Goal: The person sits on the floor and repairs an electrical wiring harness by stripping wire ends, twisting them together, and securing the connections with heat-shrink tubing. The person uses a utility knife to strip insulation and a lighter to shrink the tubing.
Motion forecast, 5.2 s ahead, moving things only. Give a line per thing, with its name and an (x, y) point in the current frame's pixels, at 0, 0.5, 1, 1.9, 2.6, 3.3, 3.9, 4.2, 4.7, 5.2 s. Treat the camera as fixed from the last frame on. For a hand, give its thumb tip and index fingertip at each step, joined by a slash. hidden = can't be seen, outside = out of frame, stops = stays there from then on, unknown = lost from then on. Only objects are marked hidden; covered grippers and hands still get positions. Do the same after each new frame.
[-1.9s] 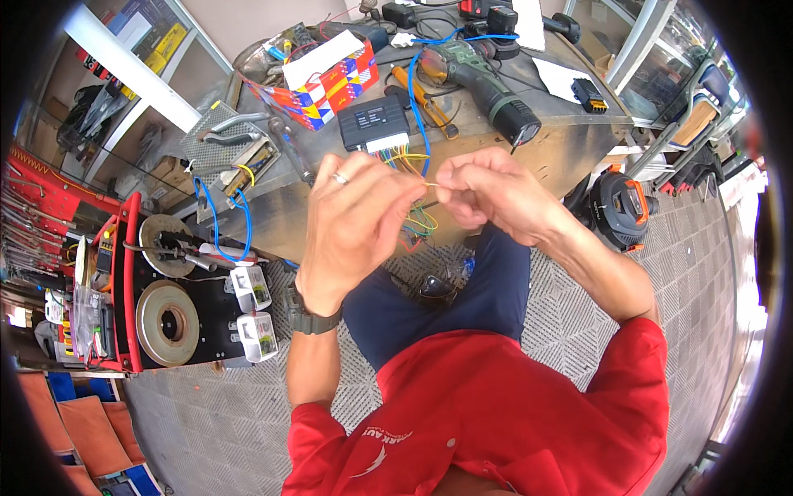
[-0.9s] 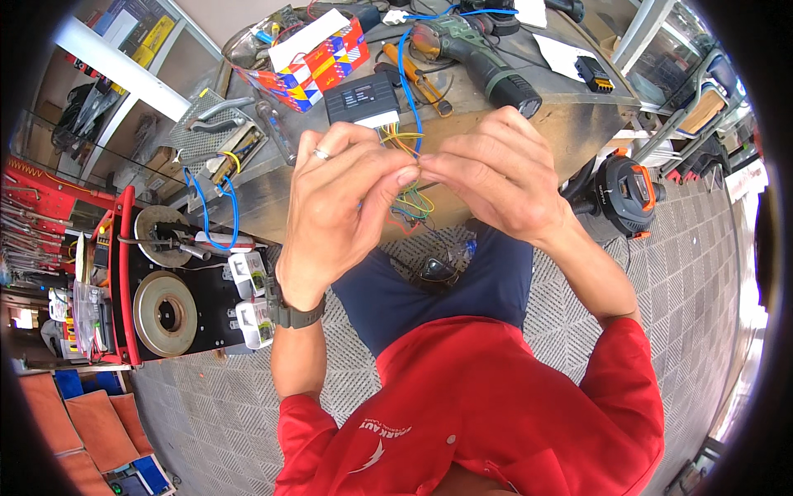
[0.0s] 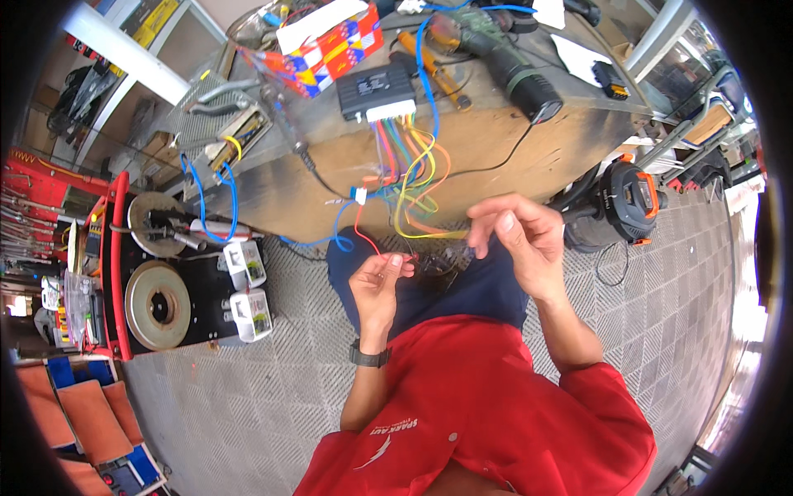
pair of yellow harness wires: (406, 205) (388, 191) (388, 191) (388, 191) (388, 191) (394, 191) (414, 186) (416, 184) (417, 180) (425, 182)
red harness wire: (361, 231) (344, 236) (343, 235) (374, 234) (385, 231) (355, 225) (338, 226) (349, 220) (375, 173) (378, 175)
red alligator clip lead: hidden (410, 275) (407, 275) (413, 272) (417, 272) (391, 275) (385, 258) (395, 249) (405, 243) (414, 226)
left hand: (396, 255)/(401, 256) (387, 266)/(391, 265) (382, 267)/(374, 257) (404, 276)/(399, 266) (410, 276)/(410, 268) (385, 275)/(383, 271) (374, 260)/(373, 248) (387, 255)/(385, 236) (395, 244)/(394, 210) (403, 227)/(401, 210)
right hand: (500, 213)/(474, 214) (411, 290)/(412, 265) (410, 286)/(408, 268) (415, 283)/(411, 266) (419, 287)/(419, 271) (443, 232)/(423, 218) (412, 242)/(404, 229) (415, 238)/(403, 228) (411, 232)/(400, 222) (412, 242)/(405, 215)

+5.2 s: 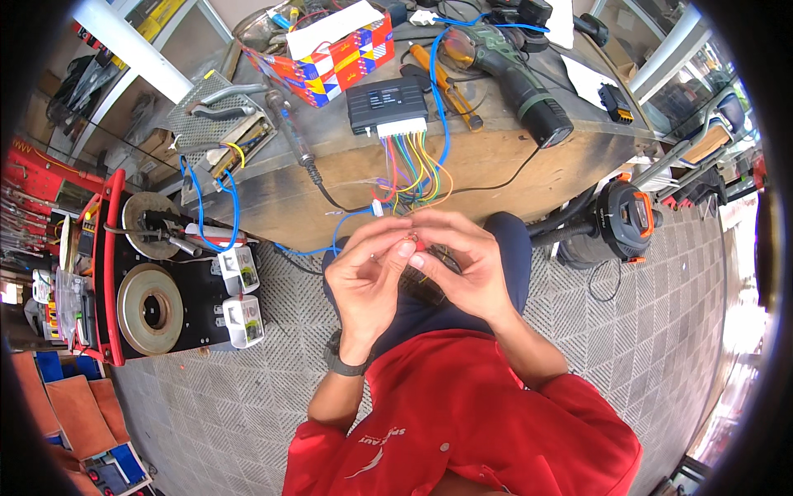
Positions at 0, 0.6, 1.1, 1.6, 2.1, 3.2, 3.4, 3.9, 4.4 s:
pair of yellow harness wires: (429, 198) (417, 203) (411, 201) (413, 199) (419, 199) (411, 198) (413, 198) (402, 194) (400, 190)
red alligator clip lead: (418, 244) (421, 247) (443, 231) (467, 258) hidden (474, 238) (459, 241) (424, 247) (423, 249)
left hand: (406, 244)/(405, 228) (402, 248)/(401, 233) (394, 251)/(393, 239) (401, 264)/(402, 252) (408, 261)/(407, 250) (401, 264)/(408, 252) (402, 263)/(401, 251) (382, 250)/(384, 237) (376, 250)/(374, 237)
right hand: (414, 259)/(409, 233) (416, 261)/(414, 241) (427, 248)/(432, 229) (428, 257)/(424, 246) (420, 260)/(424, 250) (422, 258)/(419, 247) (423, 260)/(414, 248) (443, 259)/(435, 229) (415, 259)/(403, 235)

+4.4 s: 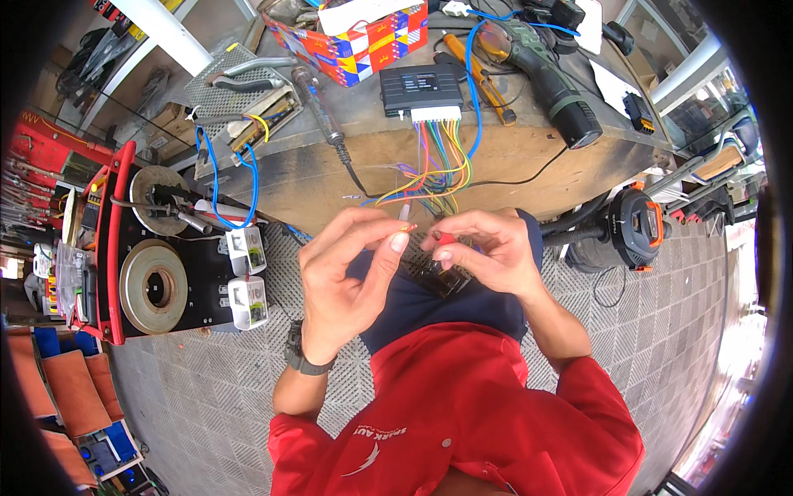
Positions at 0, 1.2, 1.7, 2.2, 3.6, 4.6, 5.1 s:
red harness wire: (420, 174) (423, 173) (423, 173) (422, 172) (424, 172) (413, 175) (402, 178)
red alligator clip lead: (446, 239) (443, 233) (439, 233) (437, 235) (441, 245) (427, 227) (423, 235)
left hand: (401, 237)/(400, 222) (407, 242)/(407, 226) (410, 244)/(411, 226) (409, 245)/(411, 229) (412, 250)/(416, 229) (412, 232)/(413, 221) (415, 241)/(418, 231)
right hand: (437, 249)/(427, 223) (441, 239)/(437, 220) (439, 235)/(434, 218) (437, 237)/(431, 221) (436, 255)/(433, 230) (491, 242)/(493, 227) (482, 240)/(481, 229)

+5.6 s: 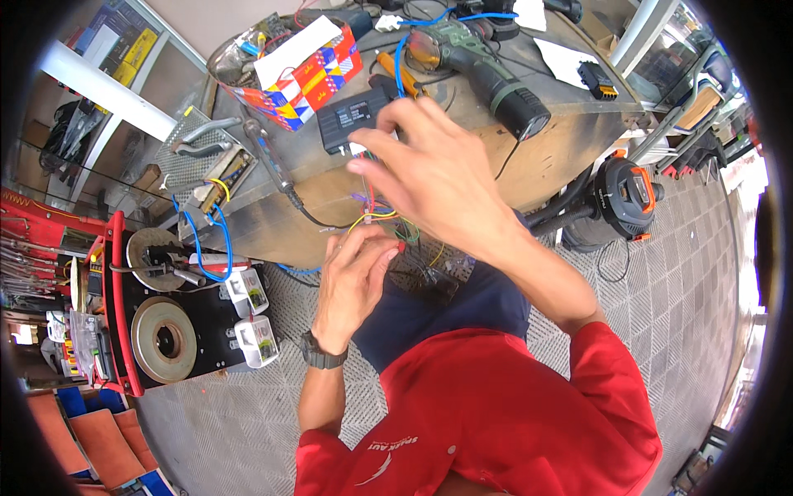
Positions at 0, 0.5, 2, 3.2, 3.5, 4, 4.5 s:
pair of yellow harness wires: (375, 216) (371, 215) (392, 204) stops
green harness wire: (408, 219) (408, 219) (408, 219) (408, 219) (408, 219) (408, 219) (409, 192)
right hand: (372, 176)/(370, 147) (367, 178)/(371, 144) (493, 249)/(490, 242) (499, 246)/(496, 244) (496, 247)/(494, 245) (457, 197)/(457, 194) (418, 182)/(421, 185)

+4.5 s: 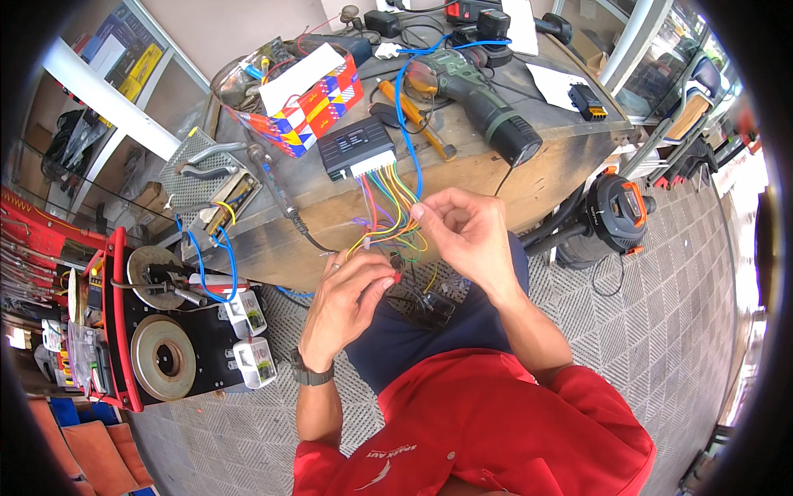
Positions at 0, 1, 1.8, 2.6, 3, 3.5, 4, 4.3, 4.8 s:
green harness wire: (408, 217) (418, 180) (429, 173) (395, 189) (394, 194) (394, 192) (402, 190) (402, 191) (406, 200)
left hand: (389, 283)/(391, 274) (391, 283)/(392, 273) (394, 286)/(397, 277) (423, 285)/(424, 275) (422, 287)/(423, 277) (419, 286)/(420, 276) (416, 285)/(418, 275) (415, 283)/(416, 274) (405, 276)/(406, 270)
right hand: (417, 208)/(420, 210) (425, 176)/(420, 184) (404, 189)/(405, 184) (414, 191)/(402, 177) (402, 199)/(399, 185) (401, 194)/(411, 190) (417, 202)/(410, 188) (412, 209)/(410, 199) (412, 205)/(415, 206)

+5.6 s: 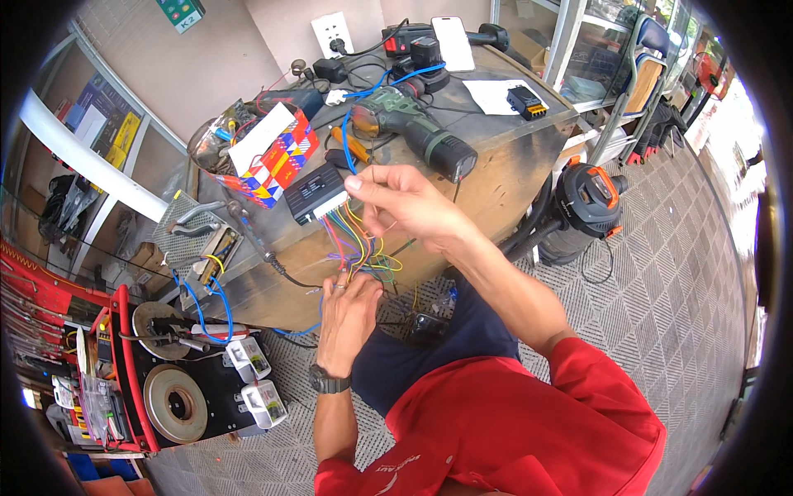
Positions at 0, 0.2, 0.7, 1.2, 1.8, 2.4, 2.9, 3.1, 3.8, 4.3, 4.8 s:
grey-handled cutting pliers: (193, 222) (193, 222) (193, 222) (193, 222) (193, 222) (193, 222) (193, 222) (193, 222) (193, 222) (188, 220) (393, 236)
red harness wire: (342, 255) (342, 255) (343, 255) (346, 255) (341, 258) (354, 279) (369, 301) (369, 301) (369, 301) (369, 301) hidden
green harness wire: (361, 198) (358, 192) (358, 167) (354, 187) (372, 217) (372, 213) (407, 196) (417, 201) hidden hidden hidden
orange harness wire: (352, 212) (354, 210) (344, 191) (353, 195) (372, 214) (373, 209) (416, 189) (422, 197) (332, 230) (282, 243) (289, 226)
left hand: (378, 293)/(378, 288) (377, 292)/(377, 288) (374, 292)/(375, 291) (376, 292)/(377, 291) (378, 293)/(376, 288) (382, 240)/(361, 195) (379, 206)/(381, 198) (398, 208)/(397, 186) (339, 240)/(347, 230) (295, 254)/(309, 248) (292, 245)/(311, 235)
right hand: (344, 177)/(351, 206) (344, 172)/(349, 193) (340, 170)/(339, 169) (353, 183)/(366, 178) (383, 227)/(378, 221) (385, 222)/(379, 212) (452, 181)/(458, 178) (451, 185)/(467, 184) (320, 219)/(343, 200) (191, 234)/(200, 212) (381, 243)/(377, 225)

